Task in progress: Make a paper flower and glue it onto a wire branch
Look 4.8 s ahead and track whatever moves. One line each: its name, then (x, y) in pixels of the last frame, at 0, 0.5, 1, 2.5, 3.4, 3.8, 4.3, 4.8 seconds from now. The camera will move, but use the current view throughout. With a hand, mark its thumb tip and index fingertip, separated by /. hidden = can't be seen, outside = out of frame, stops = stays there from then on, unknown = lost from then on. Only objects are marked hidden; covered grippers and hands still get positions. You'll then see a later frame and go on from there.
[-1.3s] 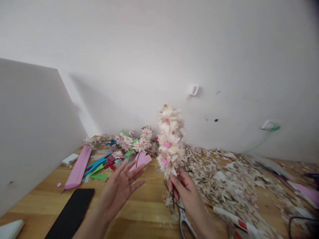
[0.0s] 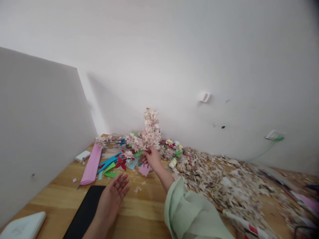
pale pink paper flower branch: (152, 130) (149, 133) (148, 135) stops
white glue gun with red trigger: (248, 227) (248, 227) (248, 227) (248, 227) (288, 233) (303, 235) (310, 233) (310, 233)
left hand: (119, 178)/(122, 173) (120, 178)/(123, 173) (119, 179)/(123, 173) (133, 182)/(139, 178) (158, 193)/(161, 186) (157, 194)/(160, 186) (159, 193)/(161, 186) (164, 191)/(163, 186)
right hand: (145, 152)/(144, 152) (142, 154)/(140, 154) (140, 153)/(141, 154) outside unknown

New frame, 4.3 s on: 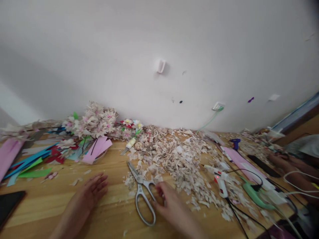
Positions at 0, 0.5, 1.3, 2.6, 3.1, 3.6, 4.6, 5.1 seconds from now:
large scissors with grey-white handles: (141, 184) (141, 186) (162, 164) (156, 169) hidden hidden hidden hidden
small beige paper piece: hidden hidden hidden hidden hidden hidden (109, 154) (124, 160)
left hand: (98, 183)/(101, 174) (100, 179)/(103, 174) (136, 168)/(137, 158) (129, 165)/(126, 159) (132, 168)/(135, 160) (130, 163)/(126, 155) (105, 157)/(97, 149) (125, 161)/(120, 157)
right hand: (160, 200)/(158, 191) (152, 208)/(150, 194) (152, 169)/(153, 173) (147, 175)/(150, 178) unknown

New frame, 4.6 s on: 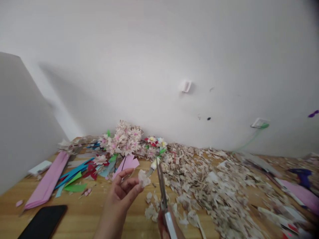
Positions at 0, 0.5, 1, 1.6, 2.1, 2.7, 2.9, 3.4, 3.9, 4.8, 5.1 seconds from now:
large scissors with grey-white handles: hidden hidden (247, 222) outside outside outside (219, 231) (213, 199) (225, 191) (208, 197) (210, 197)
small beige paper piece: (144, 178) (153, 183) hidden hidden hidden hidden hidden hidden hidden hidden hidden
left hand: (143, 182)/(131, 170) (155, 185)/(149, 178) (152, 182)/(149, 171) (156, 210)/(155, 192) (159, 222)/(159, 202) (159, 222)/(159, 203) (159, 223)/(160, 204) (201, 202)/(193, 176) (172, 173)/(169, 162) (159, 189)/(155, 178) (159, 189)/(156, 178)

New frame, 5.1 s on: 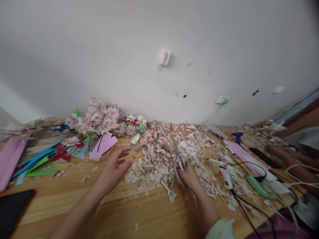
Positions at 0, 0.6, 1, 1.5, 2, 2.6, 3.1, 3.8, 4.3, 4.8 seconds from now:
large scissors with grey-white handles: (178, 159) (180, 160) (178, 159) (178, 159) (155, 157) (159, 156) (161, 153) (167, 153) (171, 150) (157, 152)
left hand: (134, 158)/(132, 150) (135, 159)/(133, 151) (136, 159)/(134, 151) (137, 161)/(134, 152) (150, 172)/(145, 162) (141, 161)/(133, 154) (140, 163)/(133, 155) (136, 159)/(133, 153) (137, 160)/(135, 155) (142, 168)/(136, 151)
right hand: (178, 170)/(179, 166) (180, 172)/(181, 168) (178, 172)/(179, 168) (173, 168)/(176, 165) (149, 171)/(154, 163) (144, 165)/(150, 161) (152, 161)/(158, 159) (168, 164)/(169, 162) (168, 159)/(169, 156) (148, 165)/(155, 159)

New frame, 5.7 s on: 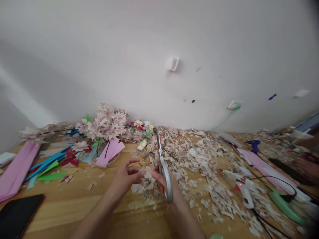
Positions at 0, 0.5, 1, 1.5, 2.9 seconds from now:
large scissors with grey-white handles: (162, 162) (169, 159) (164, 163) (166, 163) (160, 165)
left hand: (148, 170)/(140, 161) (145, 169)/(137, 159) (142, 176)/(147, 166) (144, 176)/(143, 161) (149, 176)/(141, 162)
right hand: (151, 170)/(155, 170) (165, 170)/(168, 166) (154, 173)/(156, 176) (151, 178)/(157, 173) (147, 182)/(155, 174)

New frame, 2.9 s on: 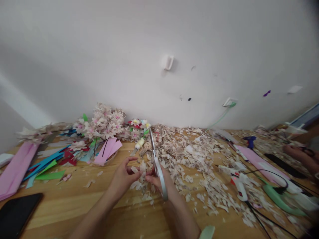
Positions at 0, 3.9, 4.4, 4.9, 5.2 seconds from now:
large scissors with grey-white handles: (157, 161) (143, 184) stops
small beige paper petal piece: (143, 169) (122, 157) stops
left hand: (145, 172)/(138, 160) (125, 162)/(117, 143) (123, 158)/(115, 142) (122, 158)/(113, 140) (121, 157)/(113, 139)
right hand: (144, 178)/(152, 171) (144, 194)/(140, 195) unknown

